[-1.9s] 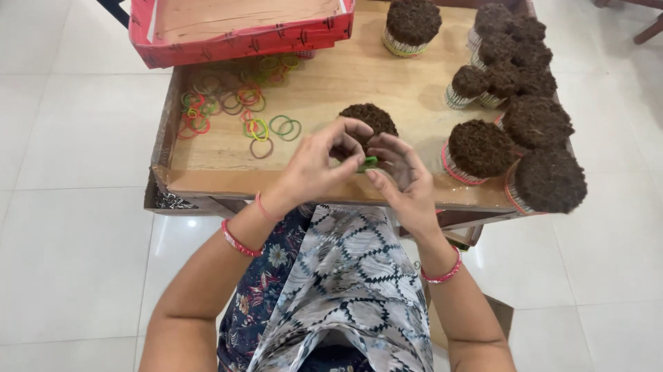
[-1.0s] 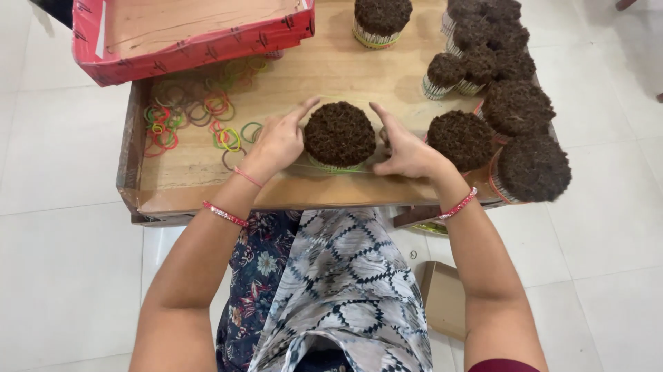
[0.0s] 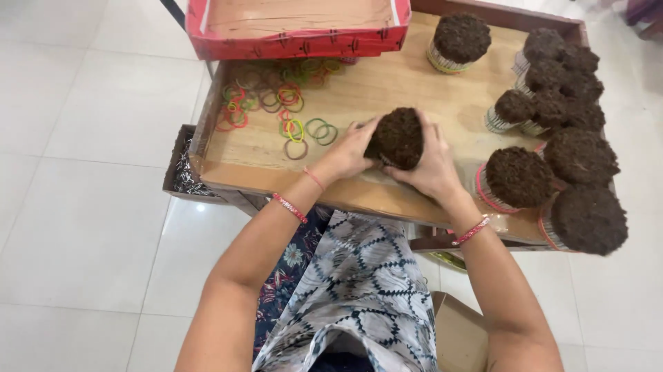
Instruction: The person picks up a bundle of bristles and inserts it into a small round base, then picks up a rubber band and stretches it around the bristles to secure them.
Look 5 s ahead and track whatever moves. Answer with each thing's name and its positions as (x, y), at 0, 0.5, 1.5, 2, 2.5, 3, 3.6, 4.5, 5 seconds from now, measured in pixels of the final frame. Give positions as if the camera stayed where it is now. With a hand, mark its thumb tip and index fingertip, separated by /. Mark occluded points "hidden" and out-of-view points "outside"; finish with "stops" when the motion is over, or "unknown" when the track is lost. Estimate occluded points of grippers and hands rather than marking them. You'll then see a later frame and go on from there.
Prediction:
bundle of brown bristles in metal ferrules: (397, 139) (406, 135) (412, 138) (412, 139) (414, 137) (430, 200) (415, 217) (421, 219) (432, 220)
left hand: (380, 162)/(387, 105) (376, 163)/(392, 97) (380, 161)/(398, 103) (381, 165)/(402, 106) (384, 161)/(405, 105) (418, 244)/(420, 156) (400, 263)/(401, 175) (413, 255)/(400, 168) (428, 276)/(396, 179)
right hand: (388, 171)/(428, 101) (392, 174)/(435, 95) (393, 175)/(443, 98) (398, 171)/(437, 104) (400, 168)/(439, 106) (474, 210)/(429, 180) (462, 217)/(420, 189) (467, 241)/(430, 190) (473, 239)/(435, 181)

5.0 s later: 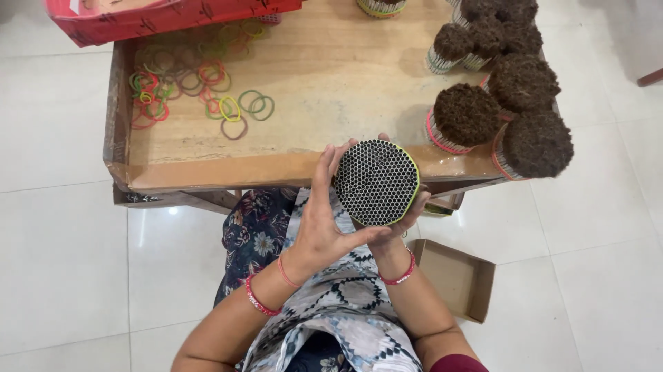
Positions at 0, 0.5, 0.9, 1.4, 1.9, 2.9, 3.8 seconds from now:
bundle of brown bristles in metal ferrules: (377, 183) (374, 188) (374, 190) (374, 191) (374, 196) (390, 186) (397, 183)
left hand: (388, 239)/(334, 147) (383, 234)/(336, 147) (380, 237)/(345, 144) (378, 238)/(356, 143) (369, 234)/(376, 145) (394, 232)/(363, 142) (392, 229)/(344, 147)
right hand: (427, 191)/(383, 139) (426, 191)/(378, 146) (422, 191)/(374, 149) (419, 192)/(375, 156) (424, 192)/(372, 152) (439, 194)/(389, 143) (450, 193)/(401, 139)

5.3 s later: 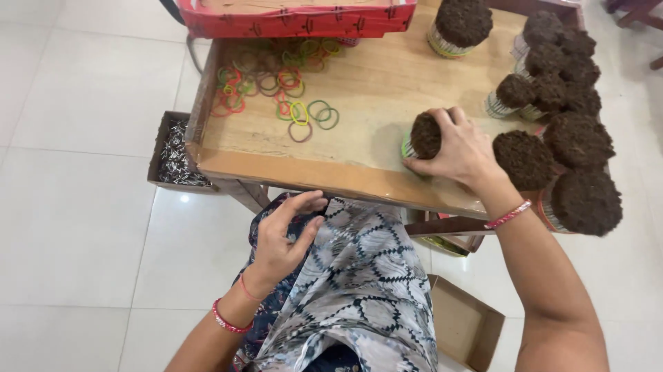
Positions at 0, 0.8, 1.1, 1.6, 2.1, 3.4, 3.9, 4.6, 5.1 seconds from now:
bundle of brown bristles in metal ferrules: (424, 141) (446, 125) (425, 192) (433, 217) (429, 201) (446, 208) (439, 203) (452, 197) (405, 212)
yellow rubber band: (298, 113) (294, 106) (399, 142) (387, 161) (452, 165) (351, 189) (402, 201) (411, 193) (396, 191)
left hand: (320, 219)/(316, 189) (307, 111)/(315, 96) (391, 135)/(401, 117) (368, 176)/(385, 156) (426, 245)/(463, 169) (355, 181)/(347, 133) (418, 255)/(404, 156) (426, 243)/(409, 154) (409, 204)/(402, 164)
right hand: (409, 164)/(429, 111) (427, 141)/(434, 106) (491, 193)/(434, 150) (494, 213)/(438, 172) (451, 219)/(426, 177) (498, 241)/(452, 166) (454, 243)/(473, 163) (417, 235)/(490, 174) (374, 243)/(408, 194)

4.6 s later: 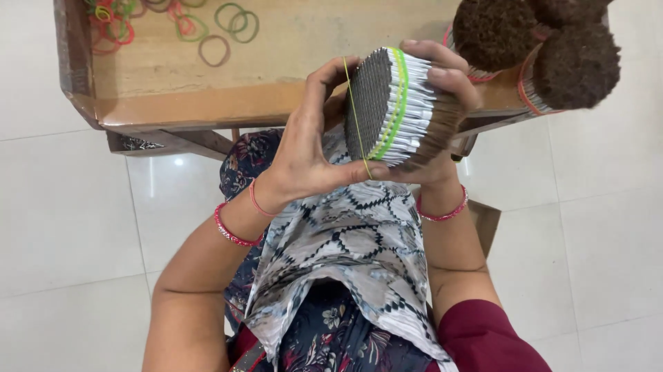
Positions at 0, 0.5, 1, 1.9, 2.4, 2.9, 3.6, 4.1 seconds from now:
bundle of brown bristles in metal ferrules: (402, 111) (356, 141) (412, 72) (363, 14) outside (407, 39) (394, 54) (367, 27)
yellow rubber band: (356, 116) (341, 117) hidden hidden hidden hidden hidden hidden
left hand: (382, 173)/(347, 66) (354, 130)/(346, 82) (293, 59)/(304, 78) (314, 77)/(314, 61) (340, 50)/(336, 23) (354, 62)/(354, 17) (354, 120)/(348, 85) (292, 115)/(289, 96)
right hand: (369, 166)/(445, 69) (331, 183)/(350, 118) (428, 109)/(424, 13) (339, 39)/outside (362, 21)/outside (377, 50)/(452, 7) (413, 73)/(390, 51) (354, 60)/outside

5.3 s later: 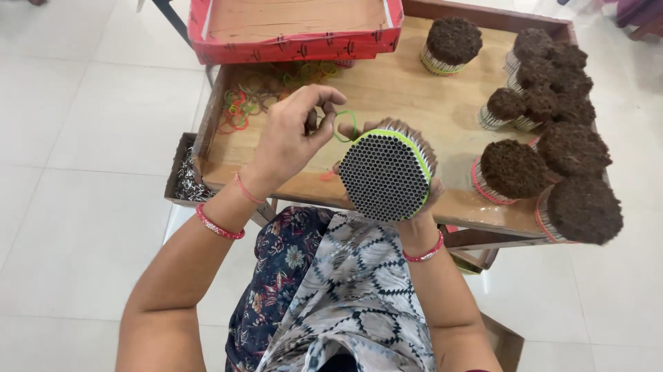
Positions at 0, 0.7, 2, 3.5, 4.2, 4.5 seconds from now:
bundle of brown bristles in metal ferrules: (387, 172) (419, 190) (450, 186) (415, 214) (409, 207) (413, 191)
light green rubber band: (345, 126) (375, 162) (400, 207) (382, 208) hidden hidden
left hand: (336, 121)/(340, 99) (371, 181)/(370, 126) (402, 281)/(397, 262) (399, 251)/(386, 168) (359, 176)/(367, 184) (364, 213)/(363, 214)
right hand: (435, 184)/(370, 126) (454, 213)/(416, 156) (501, 198)/(463, 157) (378, 256)/(425, 186) (397, 249)/(417, 168) unknown

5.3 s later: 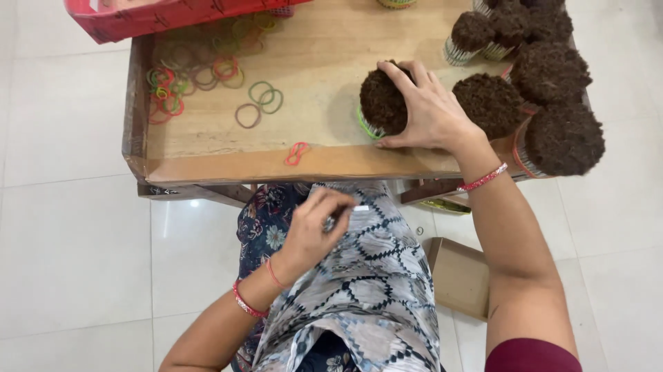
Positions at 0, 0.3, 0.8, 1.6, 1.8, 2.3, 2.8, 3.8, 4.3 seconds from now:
bundle of brown bristles in metal ferrules: (383, 101) (383, 105) (382, 109) (381, 98) (373, 109) (375, 99) (363, 91) (358, 170) (360, 171)
twisted red rubber band: (296, 153) (296, 153) (296, 153) (296, 153) (296, 153) (296, 153) (236, 119) (220, 130) (220, 130)
left hand: (349, 213)/(351, 204) (359, 151)/(364, 140) (366, 151)/(373, 141) (319, 120)/(305, 88) (257, 104)/(251, 77) (356, 172)/(355, 137) (230, 126)/(229, 117) (361, 215)/(322, 118) (370, 223)/(320, 135)
right hand: (379, 150)/(379, 60) (380, 154)/(390, 66) (378, 154)/(395, 68) (359, 129)/(379, 62) (359, 131)/(384, 64) (356, 125)/(385, 57) (347, 121)/(369, 55) (417, 152)/(368, 128) (414, 157)/(377, 135)

